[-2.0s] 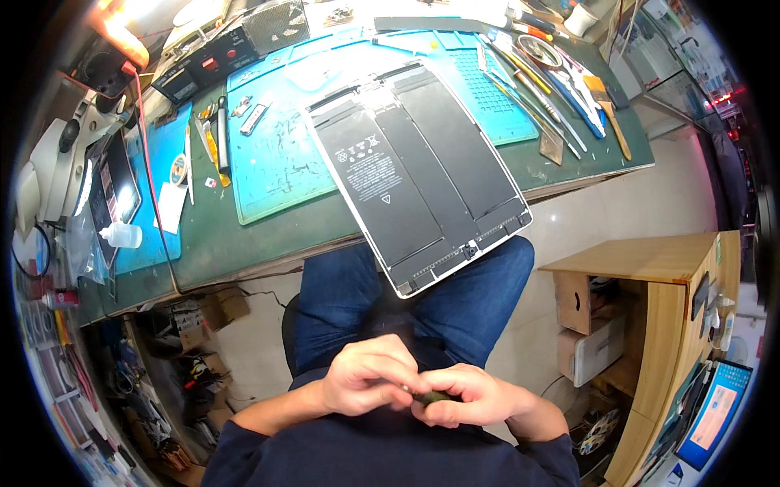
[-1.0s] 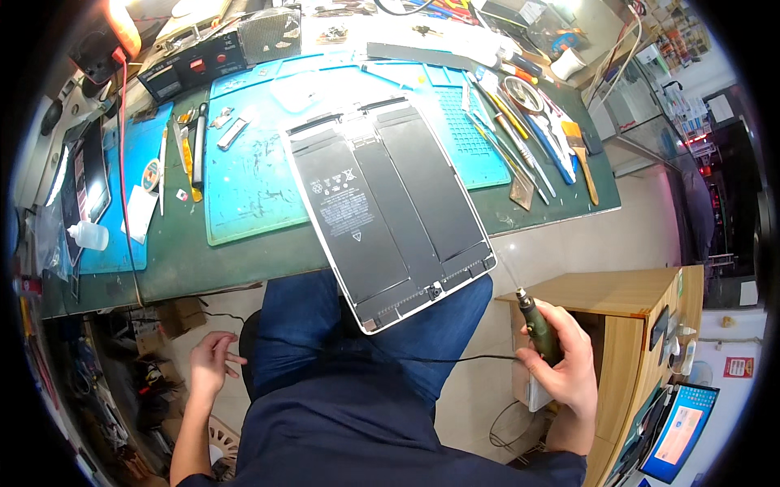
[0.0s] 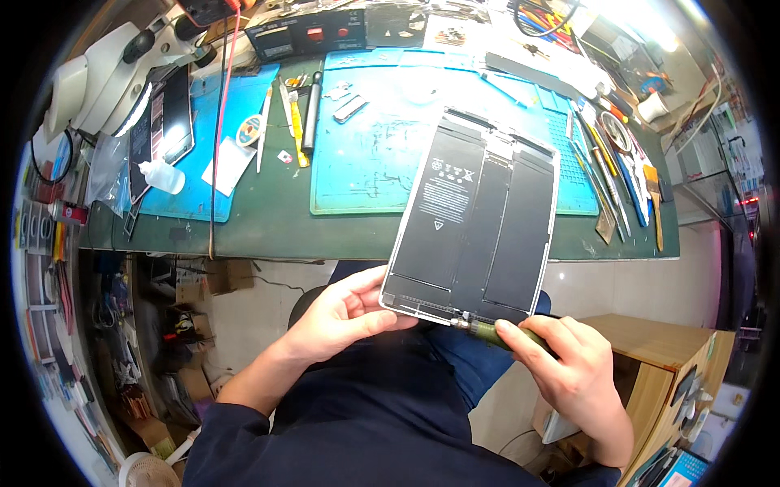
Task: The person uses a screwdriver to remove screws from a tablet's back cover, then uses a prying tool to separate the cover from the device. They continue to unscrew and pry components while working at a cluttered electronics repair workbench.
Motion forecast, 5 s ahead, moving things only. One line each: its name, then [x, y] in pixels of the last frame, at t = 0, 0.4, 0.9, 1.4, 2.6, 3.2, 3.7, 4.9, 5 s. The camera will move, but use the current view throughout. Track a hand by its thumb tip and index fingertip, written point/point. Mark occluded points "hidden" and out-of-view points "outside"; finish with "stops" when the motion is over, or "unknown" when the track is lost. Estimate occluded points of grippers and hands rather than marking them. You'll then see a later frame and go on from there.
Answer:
opened tablet body with black battery: [479, 219] [478, 218] [477, 216] [478, 216] [477, 215] [478, 215] [477, 215] [478, 223] [482, 237]
green corded rotary tool with thin bit: [487, 331] [479, 319] [482, 313] [478, 316] [472, 325] [474, 322] [476, 319] [567, 359] [571, 366]
left hand: [395, 318]/[409, 264] [399, 320]/[417, 267] [399, 318]/[418, 267] [399, 318]/[417, 268] [401, 316]/[418, 266] [399, 316]/[416, 267] [401, 316]/[418, 266] [380, 254]/[429, 273] [404, 258]/[445, 284]
right hand: [530, 358]/[503, 325] [524, 343]/[490, 309] [523, 337]/[492, 302] [519, 342]/[487, 307] [515, 350]/[482, 315] unknown

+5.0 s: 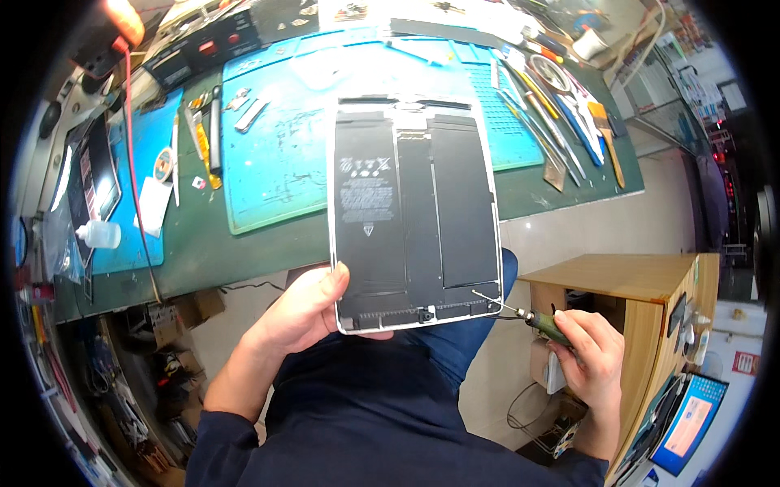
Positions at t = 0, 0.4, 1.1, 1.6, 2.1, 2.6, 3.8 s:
opened tablet body with black battery: [416, 213] [359, 208] [343, 220] [339, 219] stops
green corded rotary tool with thin bit: [547, 326] [571, 325] [533, 297] [531, 298] [534, 287] stops
left hand: [335, 256]/[389, 270] [385, 320]/[394, 300] [365, 316]/[363, 285] [361, 319]/[357, 284] [366, 318]/[361, 288] [364, 319]/[361, 285] [358, 321]/[355, 286]
right hand: [550, 344]/[555, 315] [574, 345]/[586, 317] [554, 319]/[547, 291] [554, 321]/[545, 293] [559, 311]/[551, 282] stops

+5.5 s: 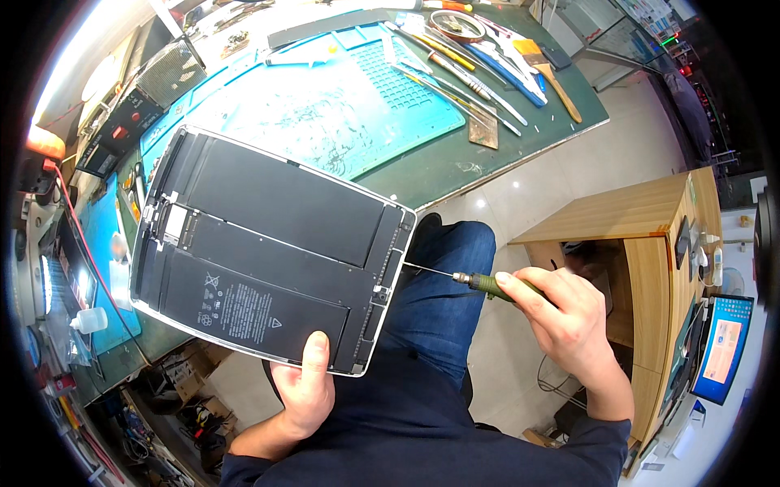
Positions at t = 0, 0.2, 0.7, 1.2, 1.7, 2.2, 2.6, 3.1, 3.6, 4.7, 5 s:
opened tablet body with black battery: [268, 252] [268, 254] [268, 252] [268, 253] [268, 252] [271, 252] [292, 250] [302, 230] [302, 230] [308, 226] [308, 227]
green corded rotary tool with thin bit: [489, 285] [483, 294] [486, 288] [484, 295] [482, 301] [487, 293] [504, 285] [493, 320] [469, 365] [509, 284] [506, 287]
left hand: [315, 343]/[307, 310] [317, 341]/[308, 312] [315, 343]/[302, 308] [315, 344]/[300, 306] [314, 342]/[300, 306] [311, 339]/[301, 302] [325, 319]/[344, 293] [384, 369]/[391, 362] [354, 366]/[362, 361] [376, 328]/[391, 294] [375, 329]/[389, 294]
right hand: [525, 303]/[501, 277] [522, 310]/[499, 284] [524, 309]/[500, 280] [521, 312]/[497, 286] [519, 315]/[494, 292] [517, 311]/[502, 282] [517, 309]/[513, 276] [513, 333]/[504, 312] [502, 366]/[480, 360] [548, 305]/[525, 278] [546, 306]/[521, 279]

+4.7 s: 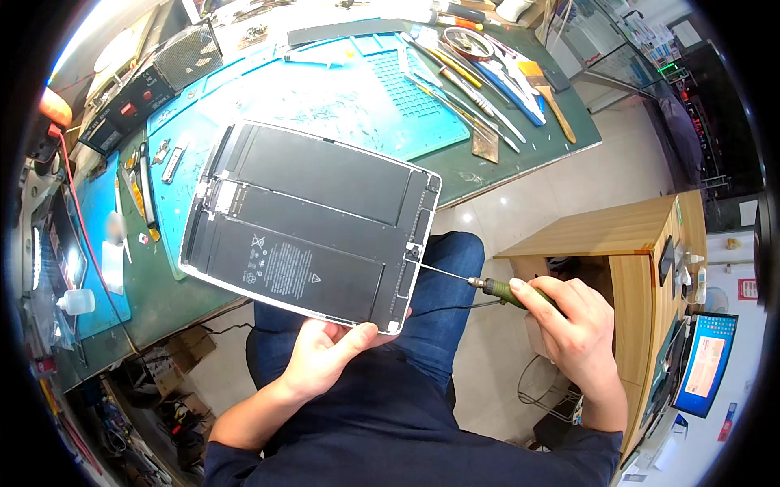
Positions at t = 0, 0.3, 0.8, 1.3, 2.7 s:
green corded rotary tool with thin bit: [502, 290] [499, 293] [496, 296] [493, 304] [492, 304]
right hand: [538, 311]/[518, 284] [536, 312]/[514, 285] [531, 315]/[510, 289] [528, 321]/[508, 297] [526, 320]/[506, 297]

